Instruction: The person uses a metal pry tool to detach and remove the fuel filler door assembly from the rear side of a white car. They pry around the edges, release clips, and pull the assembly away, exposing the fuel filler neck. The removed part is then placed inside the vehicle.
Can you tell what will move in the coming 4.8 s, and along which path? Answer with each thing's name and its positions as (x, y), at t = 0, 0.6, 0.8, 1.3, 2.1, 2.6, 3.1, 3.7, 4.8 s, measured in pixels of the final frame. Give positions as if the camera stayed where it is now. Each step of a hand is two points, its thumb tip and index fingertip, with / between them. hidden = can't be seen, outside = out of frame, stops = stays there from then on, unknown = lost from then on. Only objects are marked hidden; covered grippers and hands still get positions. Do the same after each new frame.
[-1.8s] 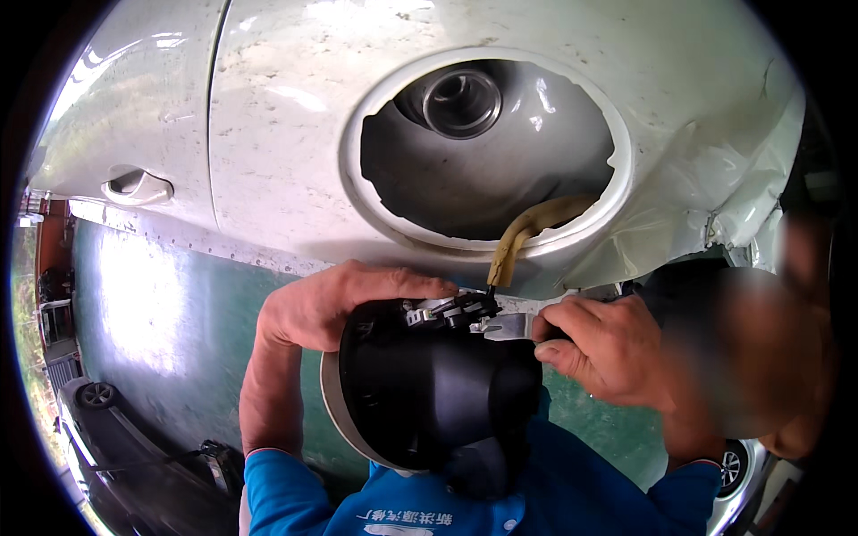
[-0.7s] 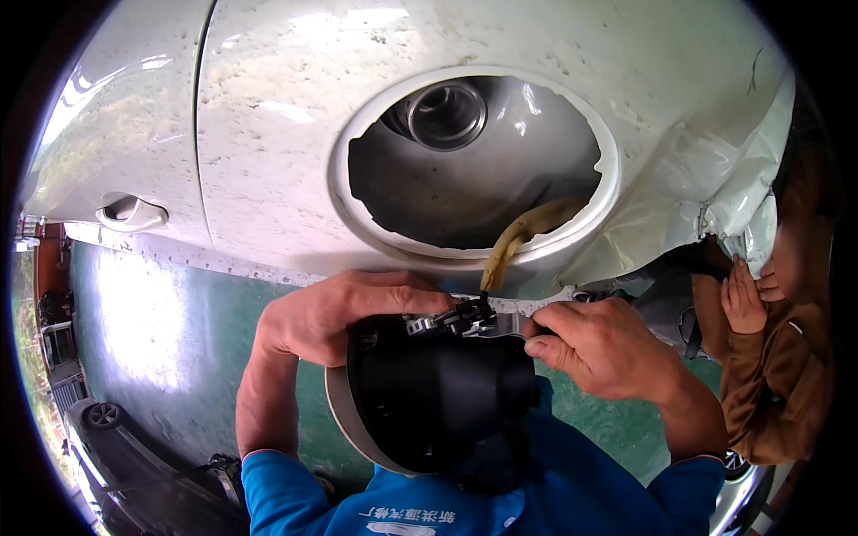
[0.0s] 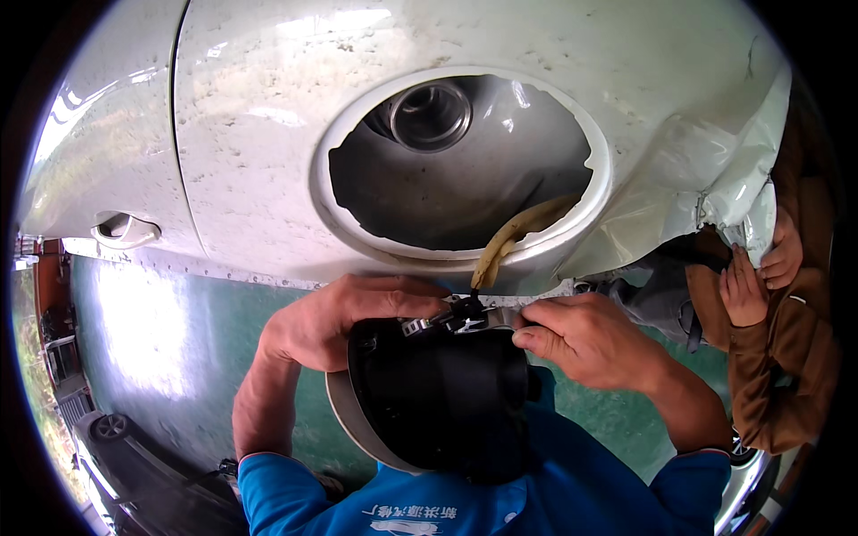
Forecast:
metal pry tool: (528, 319) (538, 309) (538, 307) (540, 301) (522, 318) (519, 332) (531, 324) (559, 328) (552, 335)
left hand: (378, 386)/(441, 305) (383, 384)/(439, 300) (384, 372)/(439, 306) (391, 370)/(436, 311) (389, 357)/(428, 327) (391, 367)/(427, 325) (394, 369)/(434, 323) (395, 364)/(433, 317) (394, 353)/(431, 312)
right hand: (521, 343)/(533, 331) (537, 331)/(546, 329) (539, 331)/(558, 335) (542, 317)/(567, 330) (528, 330)/(553, 326) (516, 354)/(536, 357) (534, 339)/(567, 336) (516, 333)/(546, 333) (516, 338)/(526, 337)

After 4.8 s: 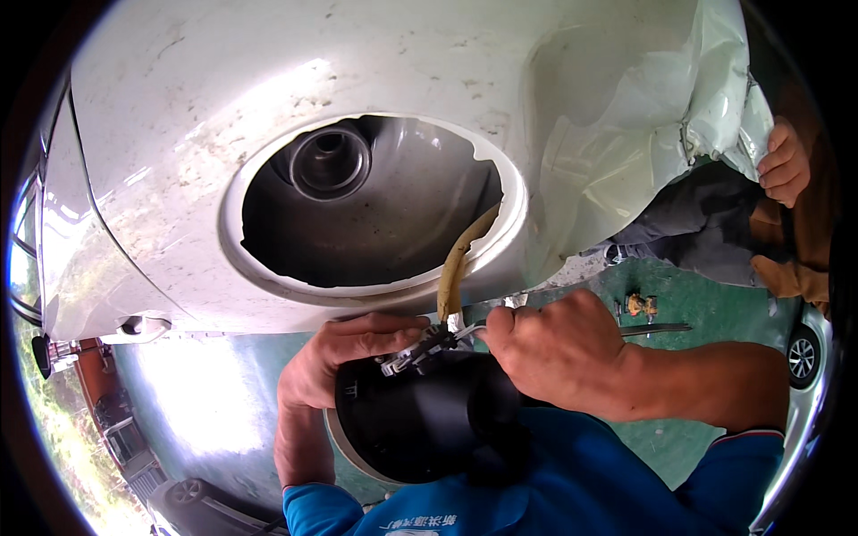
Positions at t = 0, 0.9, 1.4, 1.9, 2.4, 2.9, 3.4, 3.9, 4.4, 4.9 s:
black fuel filler housing with white door: (421, 413) (420, 414) (418, 415) (418, 410) (417, 413) (412, 418) (408, 419) (404, 422) stops
metal pry tool: (550, 331) (485, 331) (498, 326) (529, 345) (510, 359) (507, 354) (487, 362) (515, 355) (523, 353) (513, 367)
left hand: (395, 381)/(417, 337) (391, 382)/(409, 337) (376, 389)/(397, 343) (385, 390)/(406, 360) (393, 393)/(419, 360) (390, 394)/(418, 361) (387, 394)/(413, 363) (386, 387)/(412, 355) (384, 391)/(415, 360) (376, 392)/(408, 343)
right hand: (511, 343)/(522, 339) (473, 345)/(489, 350) (500, 345)/(526, 341) (543, 359)/(539, 329) (543, 366)/(535, 343) (538, 357)/(541, 336) (519, 341)/(544, 326) (495, 383)/(537, 356) (519, 368)/(543, 337) (508, 392)/(542, 369)

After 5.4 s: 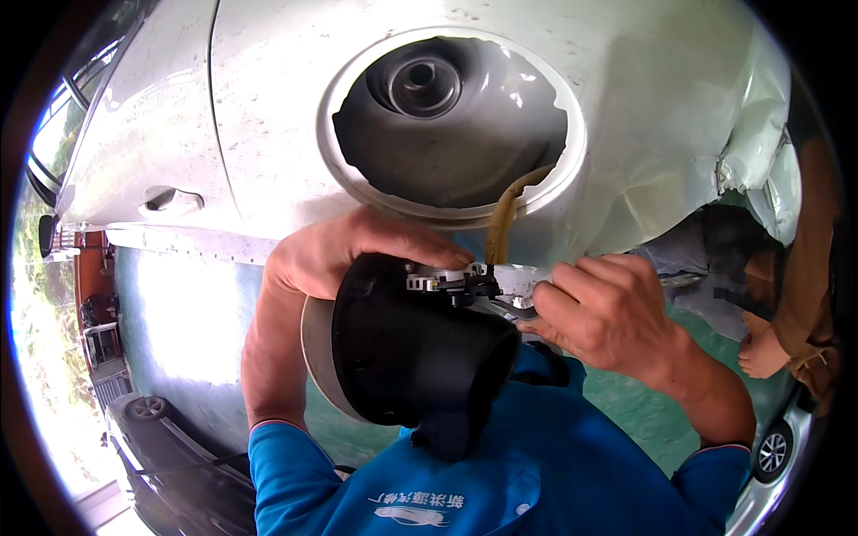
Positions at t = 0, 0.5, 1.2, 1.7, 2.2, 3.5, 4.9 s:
black fuel filler housing with white door: (409, 348) (409, 349) (410, 346) (427, 350) (437, 349) (420, 351) (415, 361)
metal pry tool: (550, 308) (579, 300) (556, 283) (537, 290) (530, 282) (505, 306) (608, 301)
left hand: (406, 302)/(452, 266) (414, 300)/(458, 269) (406, 308)/(452, 268) (414, 326)/(459, 279) (412, 337)/(456, 281) (392, 323)/(447, 266) (365, 284)/(417, 252)
right hand: (533, 325)/(570, 313) (542, 309)/(574, 314) (523, 305)/(533, 299) (500, 302)/(506, 315) (497, 295)/(494, 293) (507, 296)/(517, 279) (571, 325)/(540, 299)

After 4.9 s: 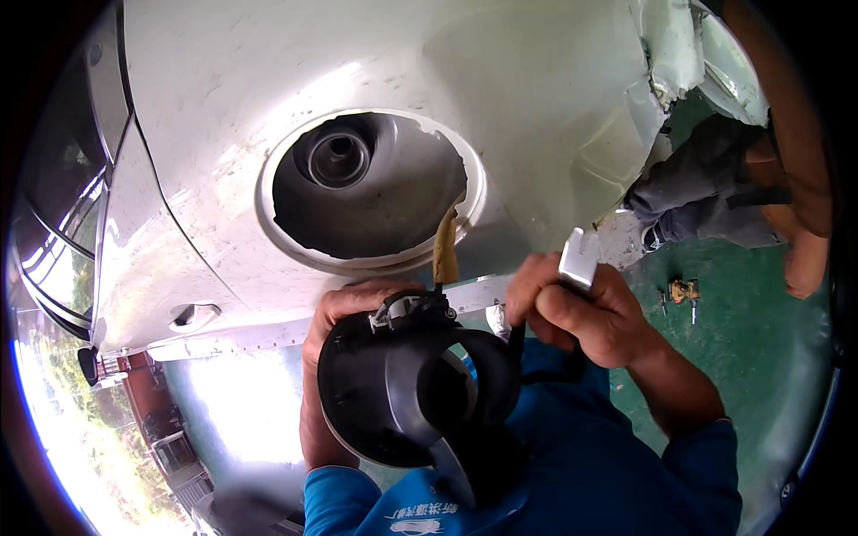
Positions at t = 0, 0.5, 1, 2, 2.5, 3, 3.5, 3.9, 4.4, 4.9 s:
black fuel filler housing with white door: (416, 391) (412, 394) (412, 394) (412, 395) (408, 393) (401, 404) (405, 404) (418, 396) (397, 410) (403, 409)
metal pry tool: (576, 279) (486, 314) (477, 327) (477, 329) (512, 323) (518, 323) (528, 284) (484, 318) (420, 305) (447, 298)
yellow-sleeved cable with connector: (444, 252) (444, 252) (444, 252) (444, 252) (444, 252) (444, 252) (444, 252) (454, 245) (431, 237) (442, 229)
left hand: (353, 339)/(389, 299) (380, 325)/(381, 301) (382, 330)/(382, 301) (389, 326)/(386, 309) (392, 323)/(392, 311) (382, 346)/(410, 310) (370, 365)/(423, 302) (393, 369)/(427, 312) (383, 357)/(412, 313) (401, 344)/(431, 320)
right hand: (541, 317)/(510, 301) (502, 330)/(497, 309) (473, 338)/(497, 321) (478, 338)/(493, 321) (502, 340)/(510, 321) (516, 337)/(548, 308) (490, 314)/(483, 279) (499, 325)/(450, 315) (410, 325)/(408, 302) (443, 315)/(419, 303)

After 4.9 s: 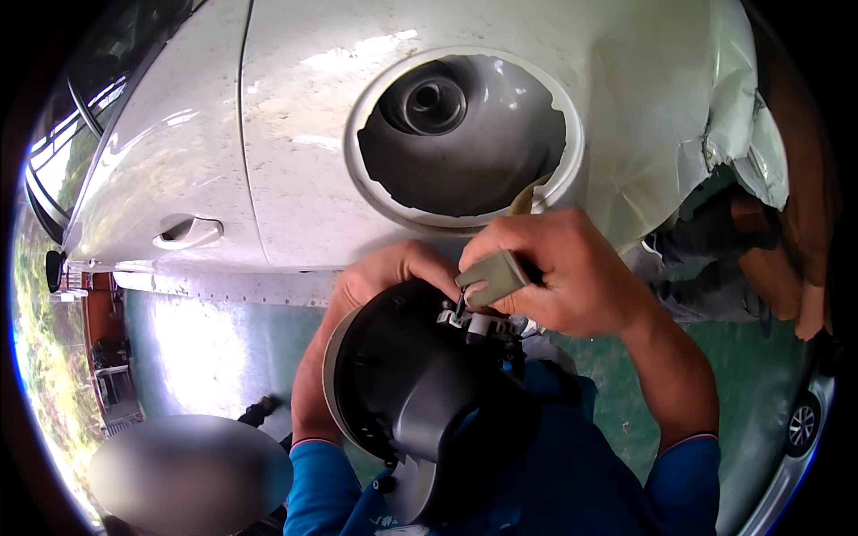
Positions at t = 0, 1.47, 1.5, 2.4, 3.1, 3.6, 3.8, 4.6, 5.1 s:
black fuel filler housing with white door: (422, 385) (411, 394) (409, 396) (413, 390) (417, 406) (431, 431) (438, 442) (435, 399) (421, 366)
metal pry tool: (505, 272) (591, 314) (590, 330) (552, 343) (533, 362) (518, 361) (524, 359) (547, 360) (496, 381)
yellow-sleeved cable with connector: (521, 202) (504, 233) stops
left hand: (445, 310)/(467, 296) (441, 358)/(502, 312) (437, 360)/(499, 314) (486, 325)/(489, 318) (476, 336)/(484, 333) (447, 354)/(462, 350) (446, 381)/(456, 353) (403, 394)/(386, 352) (383, 368)/(368, 334)
right hand: (493, 290)/(476, 270) (583, 369)/(567, 313) (584, 374)/(566, 320) (550, 367)/(574, 358) (528, 368)/(557, 393) (511, 372)/(537, 392) (520, 359)/(538, 385) (526, 400)/(518, 365) (483, 399)/(481, 372)

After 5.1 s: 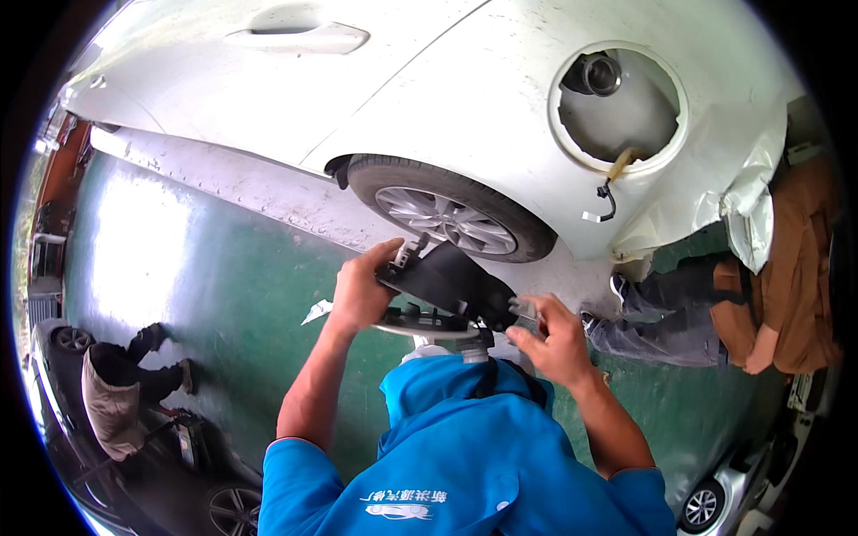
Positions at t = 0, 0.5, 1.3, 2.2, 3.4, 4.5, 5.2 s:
black fuel filler housing with white door: (442, 291) (427, 287) (444, 252) (433, 294) (478, 287) (476, 281) (454, 299)
metal pry tool: (532, 316) (526, 306) (439, 291) (568, 318) (530, 289) (528, 384) (504, 345)
left hand: (400, 282)/(399, 240) (384, 296)/(378, 258) (414, 280)/(395, 253) (357, 335)/(354, 329) (473, 319)/(452, 327) (463, 325)/(466, 313) (445, 326)/(448, 315)
right hand: (512, 333)/(520, 304) (488, 330)/(501, 308) (418, 315)/(473, 257) (543, 321)/(532, 297) (499, 304)/(505, 295) (495, 329)/(494, 314) (510, 371)/(509, 335)

